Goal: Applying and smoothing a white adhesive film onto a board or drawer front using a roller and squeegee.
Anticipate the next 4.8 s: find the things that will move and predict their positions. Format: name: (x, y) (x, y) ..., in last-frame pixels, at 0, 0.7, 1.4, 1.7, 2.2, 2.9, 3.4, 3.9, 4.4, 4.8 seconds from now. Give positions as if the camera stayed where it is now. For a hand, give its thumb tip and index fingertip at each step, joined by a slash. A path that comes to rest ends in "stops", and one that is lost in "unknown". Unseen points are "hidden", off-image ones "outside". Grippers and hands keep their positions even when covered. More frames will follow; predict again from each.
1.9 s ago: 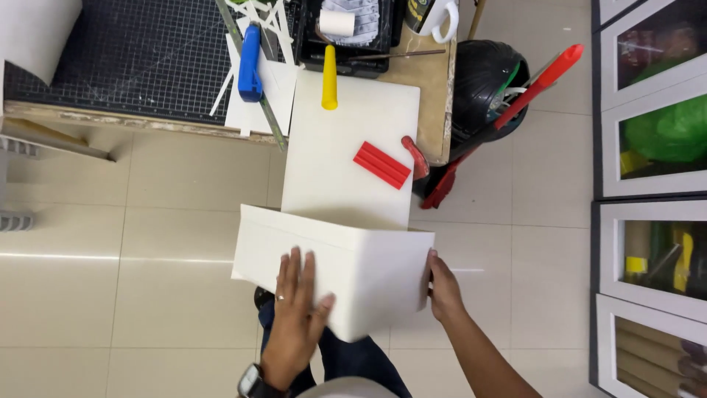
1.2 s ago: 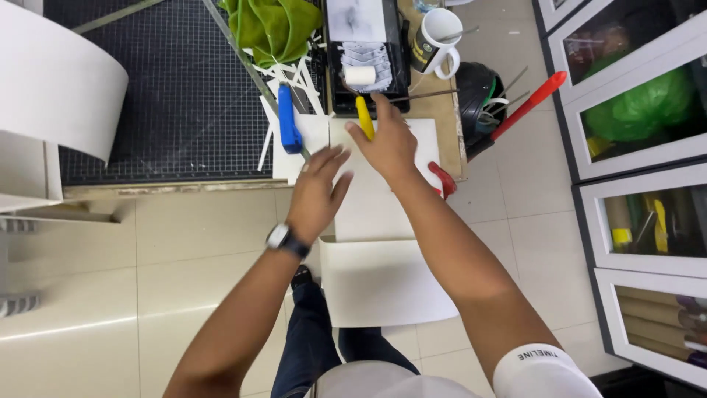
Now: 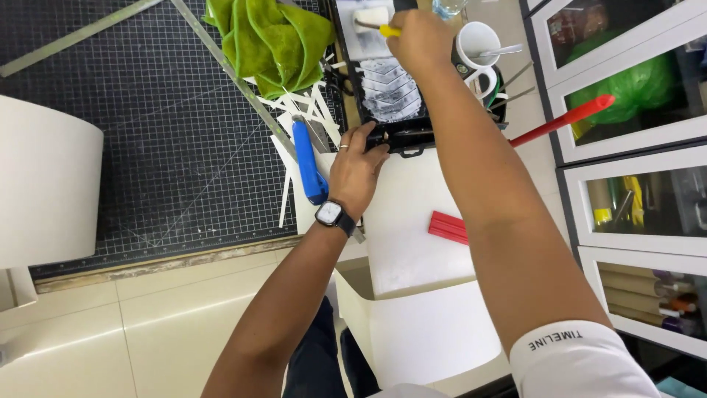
white film sheet: (425, 332) (425, 332) (425, 332) (425, 332) (419, 307) (302, 350) (300, 308) (332, 316) (344, 309) (352, 306)
small roller with yellow handle: (382, 28) (392, 68) (392, 61) (399, 62) (653, 260) (617, 348) (527, 375) (515, 332) (484, 366) (452, 384)
beige board box: hidden hidden hidden hidden hidden (474, 356) (448, 333) (436, 323) (449, 343) (444, 329)
left hand: (384, 154)/(385, 147) (383, 154)/(385, 147) (377, 163)/(383, 143) (377, 172)/(386, 145) (512, 365)/(530, 321) outside/(354, 377) (399, 348)/(369, 330) (399, 343)/(369, 334) (405, 353)/(379, 349) (402, 348)/(380, 353)
right hand: (396, 41)/(394, 35) (408, 70)/(407, 68) (416, 71)/(410, 73) (413, 80)/(418, 78) (638, 292)/(636, 277) (625, 377)/(627, 365) (537, 393)/(539, 379) (520, 366)/(523, 349) (492, 389)/(493, 368) outside/(459, 383)

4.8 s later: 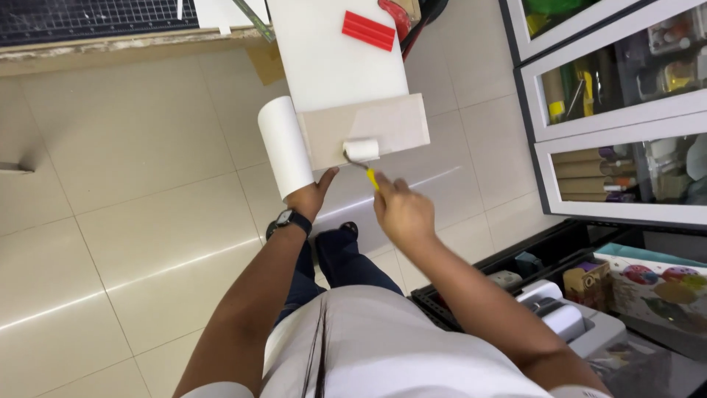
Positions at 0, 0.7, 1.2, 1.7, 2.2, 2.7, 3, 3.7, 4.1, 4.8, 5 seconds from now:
small roller with yellow handle: (368, 168) (331, 176) (321, 144) (323, 168) (320, 166) (317, 143) (326, 169) (357, 167) (421, 149) (429, 141) (411, 145)
beige board box: (363, 132) (361, 138) (366, 134) (363, 135) (361, 134) (362, 131) (365, 135) (364, 136) (371, 131) (380, 127) (383, 126)
left hand: (334, 172)/(317, 186) (333, 170)/(305, 149) (337, 173)/(306, 153) (336, 173)/(305, 152) (334, 170)/(302, 154) (336, 173)/(306, 153) (335, 175)/(306, 155) (339, 169)/(310, 155) (337, 169)/(299, 155) (341, 170)/(309, 151) (347, 170)/(314, 150)
right hand: (377, 189)/(376, 171) (345, 196)/(343, 179) (336, 178)/(336, 161) (339, 190)/(337, 178) (338, 181)/(334, 171) (339, 177)/(336, 168) (348, 198)/(343, 186) (387, 166)/(371, 161) (446, 155)/(428, 150) (462, 143)/(446, 139) (448, 145)/(433, 143)

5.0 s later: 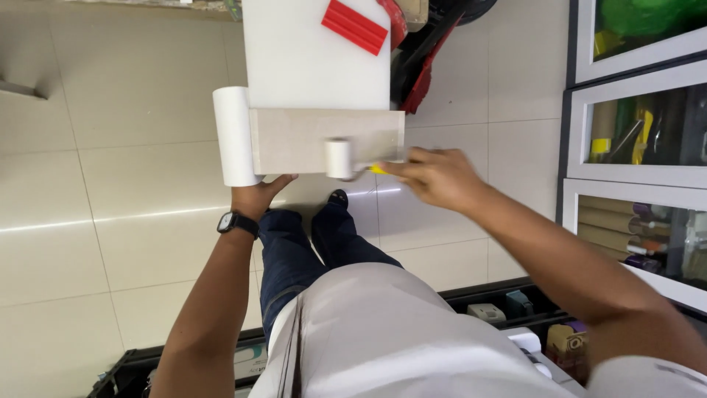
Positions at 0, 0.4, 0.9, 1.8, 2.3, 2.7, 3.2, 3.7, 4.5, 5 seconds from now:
small roller with yellow handle: (363, 167) (409, 165) (422, 161) (422, 160) (417, 160) (408, 131) (358, 131) (392, 122) (271, 128) (314, 127)
beige board box: (327, 140) (334, 138) (333, 138) (326, 130) (323, 132) (321, 136) (324, 143) (323, 139) (311, 140) (311, 141)
left hand: (296, 175)/(267, 144) (298, 177)/(268, 145) (298, 172)/(269, 140) (291, 175)/(267, 145) (288, 171)/(263, 142) (288, 172)/(264, 144) (286, 172)/(258, 144) (285, 169)/(256, 140) (277, 159)/(244, 134) (276, 156)/(242, 131)
right hand: (406, 177)/(387, 171) (442, 177)/(424, 169) (454, 175)/(439, 170) (421, 203)/(427, 182) (418, 197)/(423, 177) (423, 173)/(425, 151) (411, 146)/(393, 140) (430, 138)/(413, 131) (336, 138)/(318, 133) (366, 139)/(346, 132)

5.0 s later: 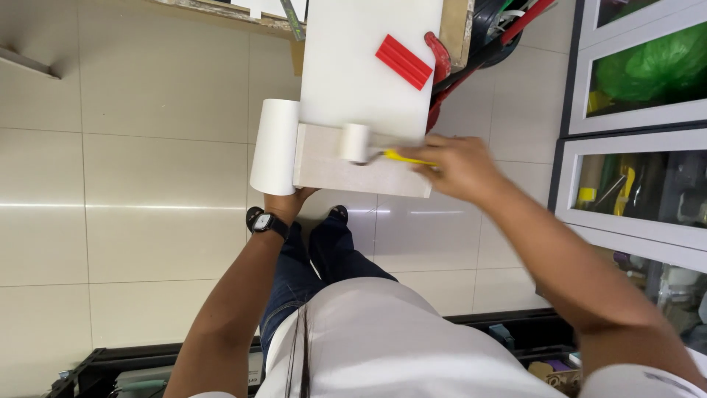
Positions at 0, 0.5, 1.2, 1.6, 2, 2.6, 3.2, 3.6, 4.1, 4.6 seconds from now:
white film sheet: (275, 147) (278, 144) (281, 141) (279, 145) (279, 146) (169, 137) (486, 194) (416, 153) (390, 157) (388, 155)
small roller with yellow handle: (381, 153) (347, 150) (449, 184) (364, 195) (482, 89) outside outside outside hidden hidden
left hand: (316, 170)/(287, 143) (323, 173)/(296, 145) (329, 182)/(303, 147) (329, 189)/(303, 156) (326, 189)/(295, 155) (240, 201)/(215, 159) (460, 269)/(478, 206) (284, 148)/(284, 140) (293, 153)/(295, 146) (297, 154)/(296, 146)
right hand: (415, 168)/(398, 159) (393, 165)/(377, 157) (460, 201)/(449, 192) (404, 209)/(389, 206) (487, 119)/(486, 100) outside (448, 199)/(421, 184) (483, 168)/(463, 162) (468, 174)/(462, 176) (459, 172)/(455, 173)

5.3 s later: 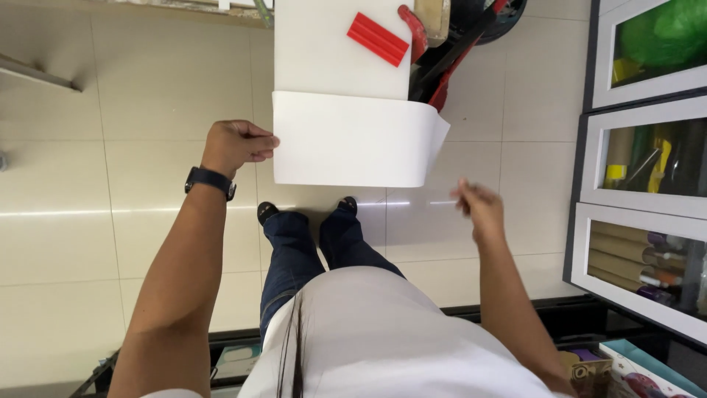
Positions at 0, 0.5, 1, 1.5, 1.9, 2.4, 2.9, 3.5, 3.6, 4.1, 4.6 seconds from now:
white film sheet: (353, 140) (336, 139) (336, 133) (340, 138) (344, 141) (334, 139) (350, 135) (340, 134) (342, 137) (346, 134) (347, 141)
red plastic squeegee: (378, 39) (368, 31) (281, 164) (283, 124) (283, 117) (353, 123) (277, 113) (416, 159) (377, 153) (277, 150) (286, 113)
left hand: (273, 143)/(269, 135) (279, 138)/(265, 137) (280, 116)/(265, 110) (282, 109)/(268, 106) (287, 106)/(272, 110) (278, 119)/(269, 113) (259, 103)/(266, 113) (269, 121)/(265, 113) (269, 121)/(266, 113) (266, 116)/(267, 111) (252, 111)/(265, 112)
right hand: (452, 173)/(445, 191) (369, 45)/(383, 12) (287, 156)/(282, 150) (290, 138)/(287, 133) (289, 129)/(286, 124) (354, 136)/(365, 122) (314, 136)/(316, 118) (385, 172)/(395, 160) (370, 172)/(381, 162) (314, 169)/(316, 155) (293, 130)/(286, 122)

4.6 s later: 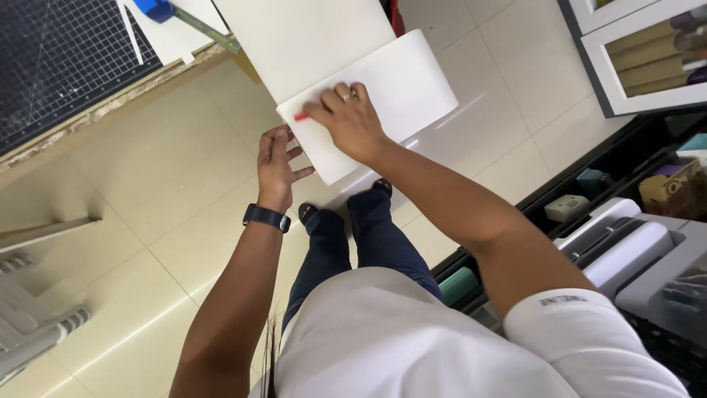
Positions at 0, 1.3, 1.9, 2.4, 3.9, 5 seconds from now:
white film sheet: (373, 105) (364, 110) (366, 101) (362, 106) (366, 97) (345, 115)
red plastic squeegee: (303, 116) (399, 76) (311, 118) (414, 103) (346, 131) (423, 112)
left hand: (280, 132)/(287, 126) (342, 167)/(284, 131) (340, 166)/(285, 129) (344, 165)/(287, 134) (333, 165)/(284, 136) (415, 93)/(421, 70)
right hand: (321, 126)/(309, 124) (396, 96)/(400, 74) (337, 127)/(325, 104) (398, 123)/(394, 105) (360, 149)/(353, 130) (436, 110)/(429, 95)

